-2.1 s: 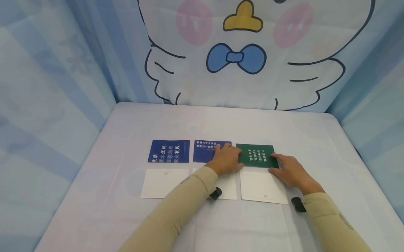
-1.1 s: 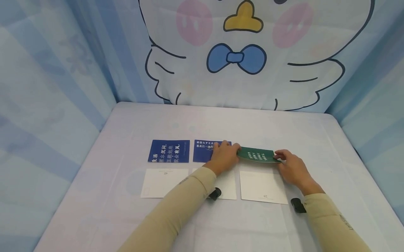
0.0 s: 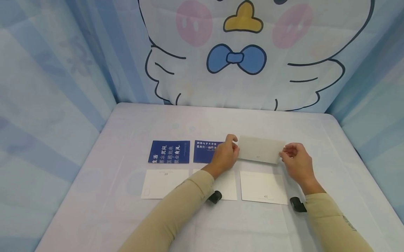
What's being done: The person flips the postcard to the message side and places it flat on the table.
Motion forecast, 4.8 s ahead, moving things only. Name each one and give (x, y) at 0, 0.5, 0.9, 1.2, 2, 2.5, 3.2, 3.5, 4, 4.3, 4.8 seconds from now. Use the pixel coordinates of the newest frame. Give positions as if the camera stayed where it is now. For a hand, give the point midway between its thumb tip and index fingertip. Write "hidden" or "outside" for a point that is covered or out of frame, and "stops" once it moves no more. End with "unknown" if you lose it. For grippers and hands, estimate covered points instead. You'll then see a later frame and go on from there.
left hand: (238, 143) (241, 145) (242, 148) (242, 151) (242, 153) (243, 154) (243, 154) (243, 155) (241, 150) (232, 146) (214, 148)
right hand: (283, 149) (282, 149) (279, 151) (277, 153) (274, 157) (274, 157) (274, 157) (274, 158) (274, 153) (267, 149) (244, 149)

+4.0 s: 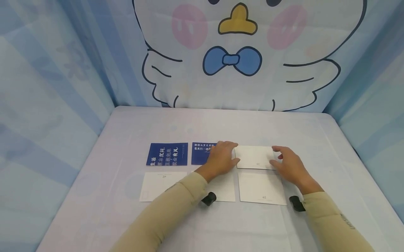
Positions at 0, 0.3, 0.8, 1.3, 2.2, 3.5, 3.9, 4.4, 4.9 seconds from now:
blue postcard with two lines of text: (209, 153) (209, 153) (209, 153) (211, 154) (210, 154) (210, 151) (210, 152) (211, 148) (213, 141)
left hand: (239, 151) (229, 147) (211, 149) (199, 153) (200, 156) (199, 153) (196, 152) (195, 145) (193, 137)
right hand: (272, 153) (264, 149) (241, 149) (226, 154) (224, 156) (227, 153) (227, 154) (230, 147) (235, 138)

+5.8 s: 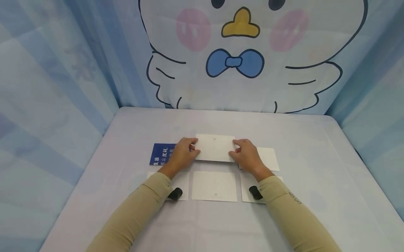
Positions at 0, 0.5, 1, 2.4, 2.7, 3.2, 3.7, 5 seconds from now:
blue postcard with two lines of text: (215, 148) (214, 152) (214, 154) stops
left hand: (200, 145) (200, 149) (201, 151) (201, 154) (202, 153) (198, 149) (172, 151) (158, 156)
right hand: (233, 146) (230, 151) (229, 154) (229, 155) (229, 154) (226, 150) (202, 151) (186, 156)

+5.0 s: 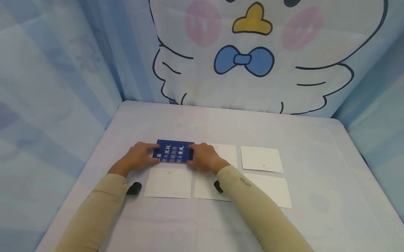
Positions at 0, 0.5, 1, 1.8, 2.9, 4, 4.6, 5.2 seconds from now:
left hand: (161, 153) (162, 154) (158, 153) (155, 146) (158, 144) (159, 151) stops
right hand: (190, 154) (190, 154) (192, 153) (196, 147) (196, 146) (194, 154) stops

